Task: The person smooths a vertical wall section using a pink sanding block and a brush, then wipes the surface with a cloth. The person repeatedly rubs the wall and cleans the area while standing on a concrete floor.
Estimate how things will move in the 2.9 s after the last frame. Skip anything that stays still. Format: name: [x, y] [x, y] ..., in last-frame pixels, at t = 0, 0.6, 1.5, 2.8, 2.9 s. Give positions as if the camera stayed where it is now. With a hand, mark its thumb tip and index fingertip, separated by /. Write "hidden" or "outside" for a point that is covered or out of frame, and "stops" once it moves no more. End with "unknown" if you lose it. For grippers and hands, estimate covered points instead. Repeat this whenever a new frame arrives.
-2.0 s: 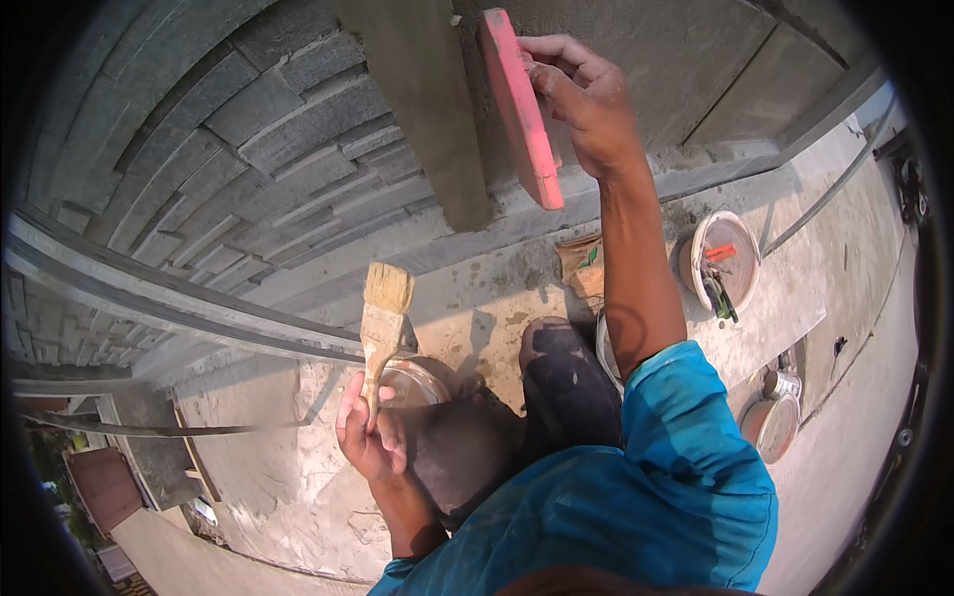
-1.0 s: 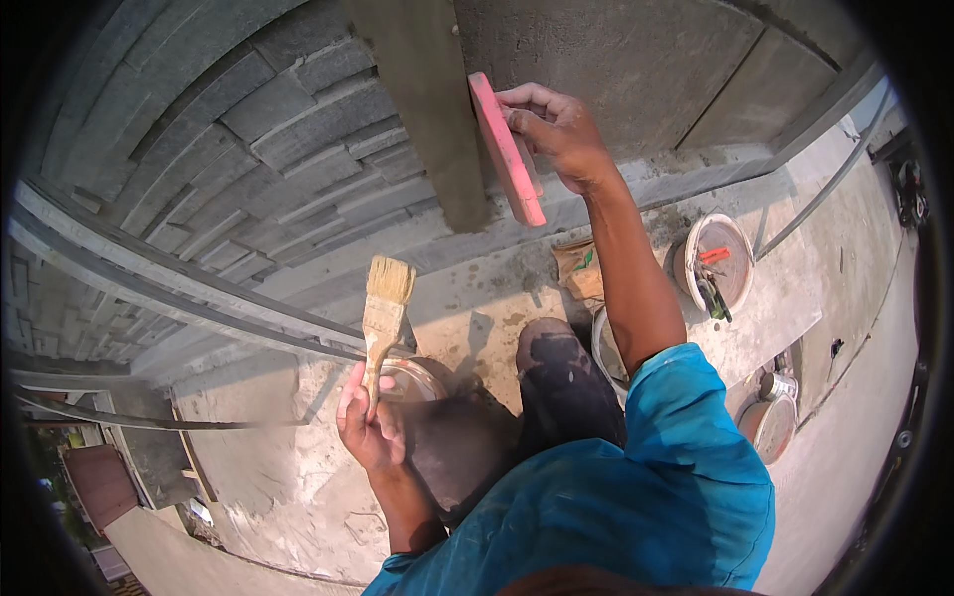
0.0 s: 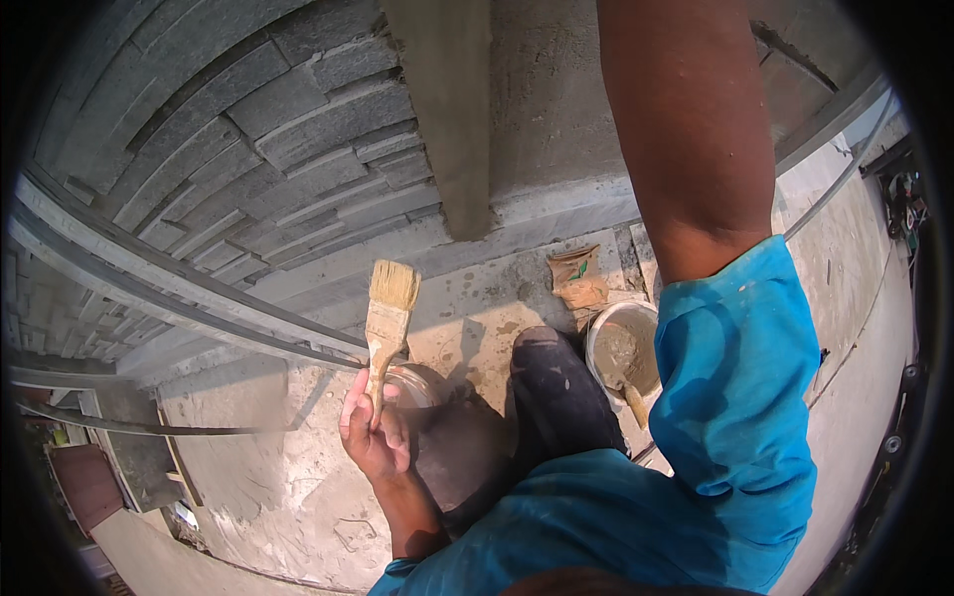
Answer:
pink sanding block: hidden hidden [508, 89] [476, 87] [489, 165]
wooden-handled paintbrush: [386, 323] [381, 319] [423, 328] stops
left hand: [355, 401]/[364, 369] [350, 400]/[356, 367] [371, 398]/[383, 369] stops
right hand: outside outside [530, 76]/[522, 40] [489, 61]/[478, 35] [497, 150]/[489, 126]

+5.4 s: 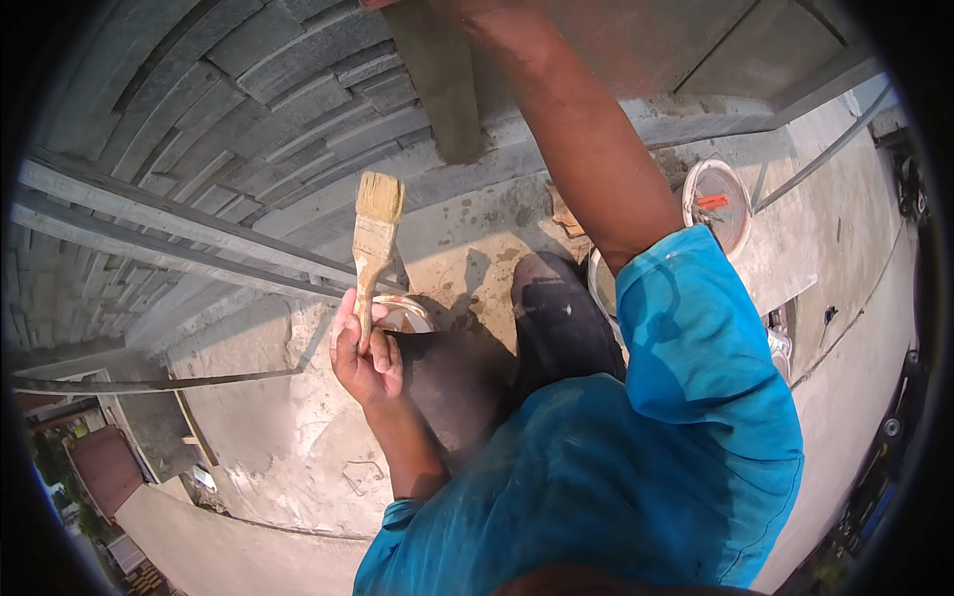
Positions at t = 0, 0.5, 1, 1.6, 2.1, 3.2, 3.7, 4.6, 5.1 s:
pink sanding block: hidden [360, 35] [394, 79] [411, 84] [410, 89] [452, 129] [434, 109] [615, 223] [606, 253]
wooden-handled paintbrush: [373, 238] [355, 250] [361, 252] [368, 249] [369, 252] [367, 250] [365, 253] [424, 263] [375, 275]
left hand: [333, 334]/[342, 300] [327, 338]/[334, 302] [330, 343]/[336, 307] [332, 341]/[340, 303] [332, 341]/[342, 303] [330, 338]/[337, 302] [330, 343]/[340, 306] [371, 329]/[371, 304] [320, 359]/[310, 331]
right hand: outside [402, 7]/outside [422, 79]/[432, 68] [431, 86]/[431, 68] [432, 99]/[429, 82] [448, 143]/[443, 128] [434, 120]/[429, 103] [631, 209]/[628, 186] [624, 248]/[617, 237]

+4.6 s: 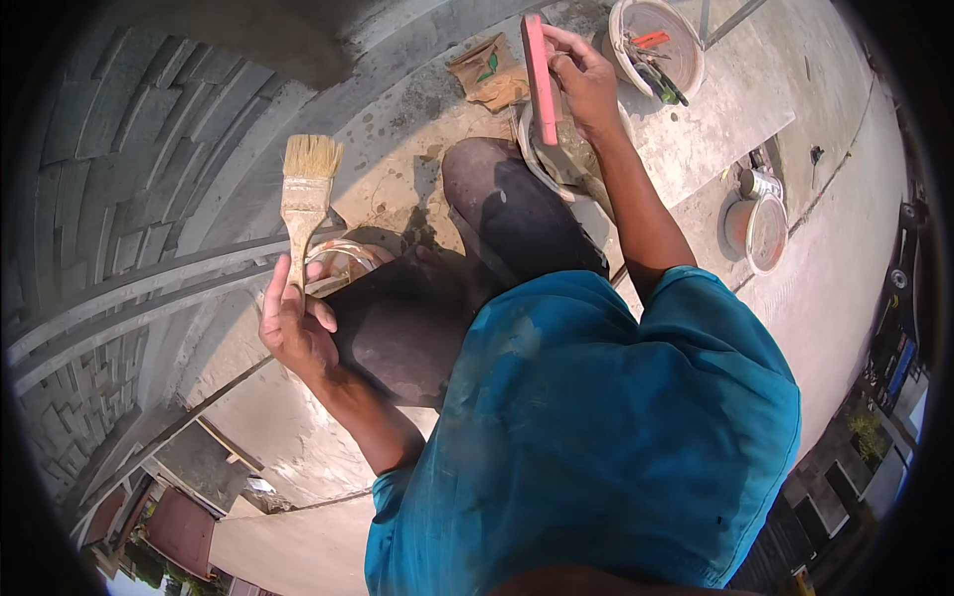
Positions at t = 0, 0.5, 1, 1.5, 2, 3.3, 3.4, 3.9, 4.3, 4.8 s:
pink sanding block: [540, 79] [539, 115] [343, 286] [355, 267] [355, 267] hidden hidden hidden hidden hidden
wooden-handled paintbrush: [304, 200] [232, 247] [322, 317] [337, 287] [337, 287] hidden hidden hidden hidden hidden
folded brown paper: [489, 73] [489, 73] [489, 73] [496, 69] [484, 20] [326, 177] [320, 176] [208, 131] hidden hidden
left hand: [286, 288]/[283, 259] [238, 344]/[225, 319] [315, 345]/[318, 341] [333, 348]/[338, 341] [282, 379]/[282, 373] [293, 227]/[266, 189] [291, 222]/[261, 188] [243, 199]/[202, 173] [261, 185]/[259, 165] [257, 200]/[257, 177]
right hand: [549, 57]/[539, 33] [553, 103]/[544, 93] [334, 279]/[330, 266] [500, 83]/[526, 85] [506, 51]/[525, 34] [349, 218]/[324, 132] [351, 219]/[319, 129] [255, 148]/[245, 99] unknown

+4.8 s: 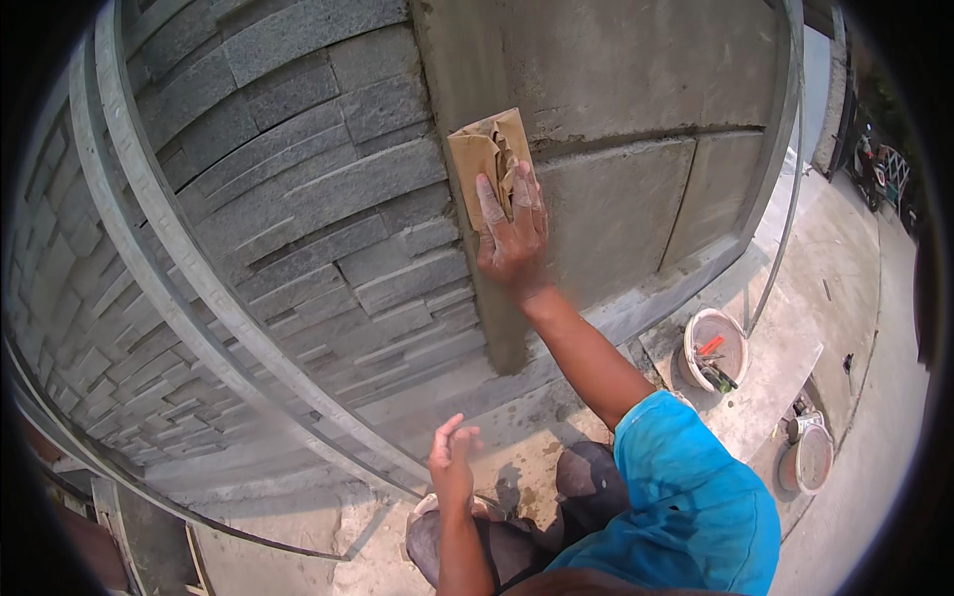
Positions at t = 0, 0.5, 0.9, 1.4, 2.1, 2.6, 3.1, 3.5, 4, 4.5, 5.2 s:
folded brown paper: [493, 165] [488, 199] [484, 224] [512, 344] [533, 382] [515, 287] [508, 300] [503, 292] [517, 332] [529, 347] [512, 340]
left hand: [464, 430]/[460, 416] [470, 430]/[466, 417] [466, 434]/[462, 419] [476, 383]/[441, 346] [522, 392]/[501, 370] [465, 394]/[449, 382] [477, 394]/[464, 381] [465, 408]/[454, 394] [466, 430]/[446, 416] [473, 434]/[447, 417] [481, 435]/[451, 419]

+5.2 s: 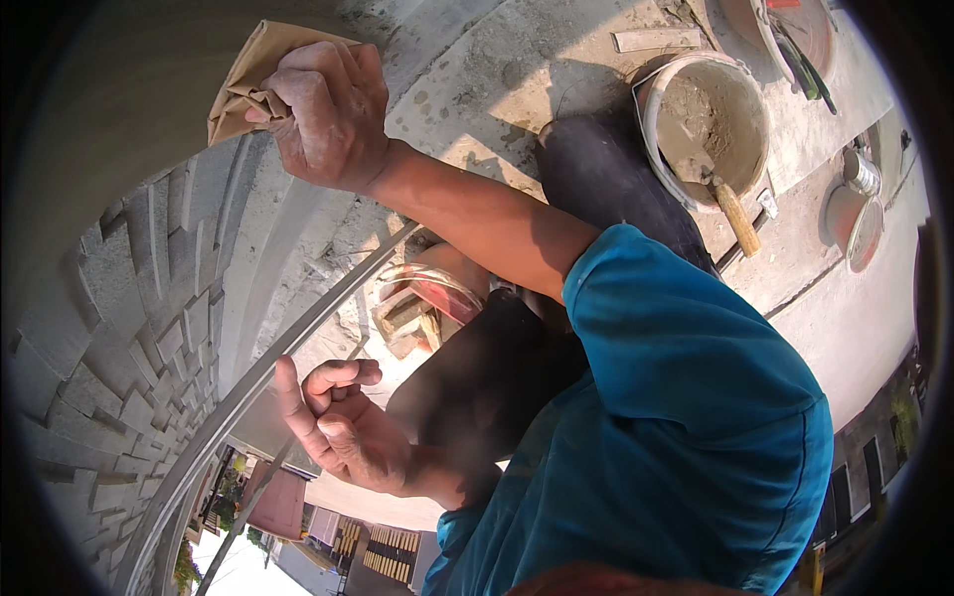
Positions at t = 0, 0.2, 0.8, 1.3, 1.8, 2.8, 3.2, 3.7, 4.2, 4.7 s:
folded brown paper: [271, 79] [384, 73] [173, 130] [116, 137] [221, 102] [242, 86] [318, 72] [309, 67] [243, 96] [191, 106]
left hand: [327, 432]/[279, 356] [318, 416]/[274, 337] [326, 394]/[285, 328] [338, 396]/[292, 331] [345, 377]/[303, 309] [366, 387]/[328, 307] [375, 408]/[337, 321] [376, 423]/[335, 331] outside/[212, 561] outside
right hand: [272, 108]/[293, 87] [360, 89]/[375, 77] [178, 168]/[173, 141] [131, 199]/[120, 186] [203, 154]/[203, 132] [259, 120]/[282, 98] [294, 91]/[330, 61] [287, 84]/[332, 50] [196, 101]/[263, 37] [140, 88]/[217, 8]

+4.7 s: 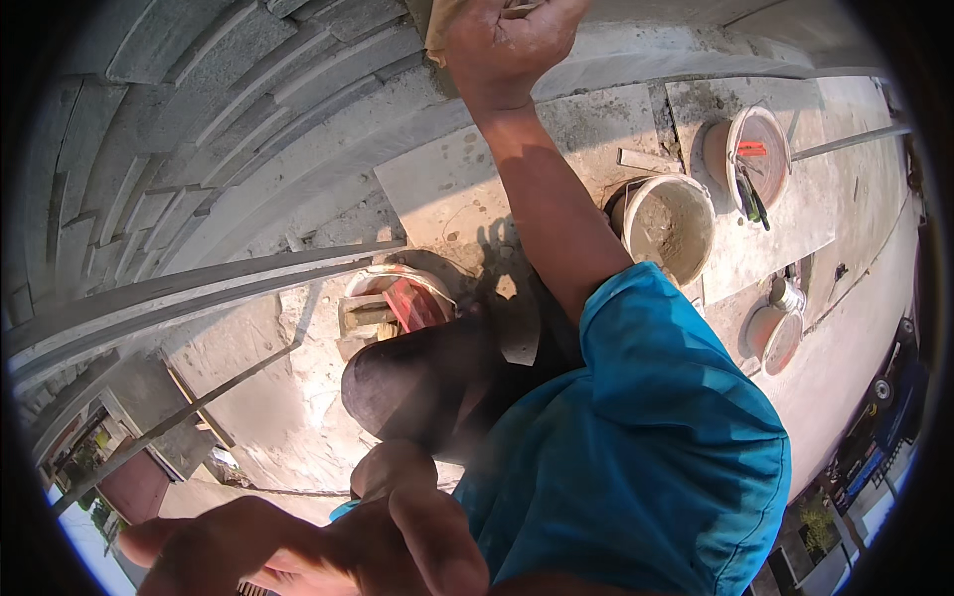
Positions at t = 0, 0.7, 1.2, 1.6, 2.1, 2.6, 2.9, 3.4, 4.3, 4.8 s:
folded brown paper: [455, 22] [490, 35] outside outside [452, 54] outside outside [450, 42] hidden hidden
left hand: [193, 590]/[145, 581] [267, 446]/[271, 317] [313, 332]/[332, 296] [317, 323]/[333, 290] [322, 330]/[337, 298] [328, 336]/[343, 302] [328, 334]/[341, 300] [331, 313]/[349, 286] [332, 303]/[344, 273] [348, 280]/[360, 256]
right hand: outside [484, 7]/[516, 12] outside [413, 21]/outside [443, 81]/[477, 35] [400, 69]/[462, 2] [399, 54]/outside [437, 80]/[473, 31] unknown

